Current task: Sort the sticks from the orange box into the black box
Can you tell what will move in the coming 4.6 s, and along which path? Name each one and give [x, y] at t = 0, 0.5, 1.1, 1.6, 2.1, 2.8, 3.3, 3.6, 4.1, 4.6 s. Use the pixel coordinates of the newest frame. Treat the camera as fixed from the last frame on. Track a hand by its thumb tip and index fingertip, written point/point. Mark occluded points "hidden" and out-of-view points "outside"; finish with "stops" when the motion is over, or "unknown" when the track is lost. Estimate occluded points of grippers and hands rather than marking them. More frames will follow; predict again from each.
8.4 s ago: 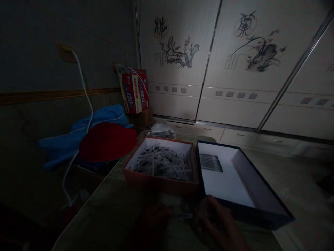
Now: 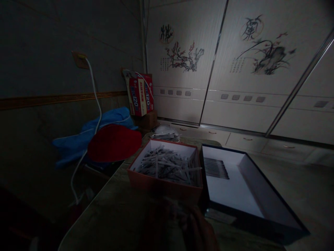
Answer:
small clear plastic piece: hidden hidden hidden hidden [170, 156] [189, 211] [183, 213] stops
right hand: [188, 215]/[182, 207] [183, 220]/[181, 205] [177, 169]/[175, 171] [168, 165]/[168, 161] [169, 161]/[170, 159] [187, 211]/[187, 209] [187, 212]/[185, 210] [187, 215]/[185, 219] [186, 220]/[184, 217] [186, 224]/[184, 214]

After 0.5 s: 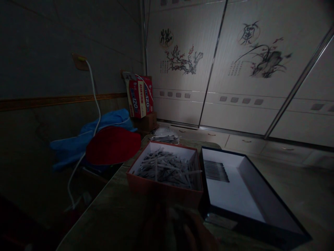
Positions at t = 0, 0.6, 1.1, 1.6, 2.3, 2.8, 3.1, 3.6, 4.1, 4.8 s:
small clear plastic piece: hidden hidden hidden [170, 159] [190, 216] [184, 218] [185, 216] [183, 216] stops
right hand: [184, 225]/[181, 210] [177, 172]/[175, 174] [168, 168]/[168, 164] [169, 163]/[169, 161] [188, 216]/[188, 213] [187, 216]/[186, 215] [188, 220]/[185, 224] [187, 226]/[185, 221] [186, 229]/[184, 219] [189, 222]/[184, 217]

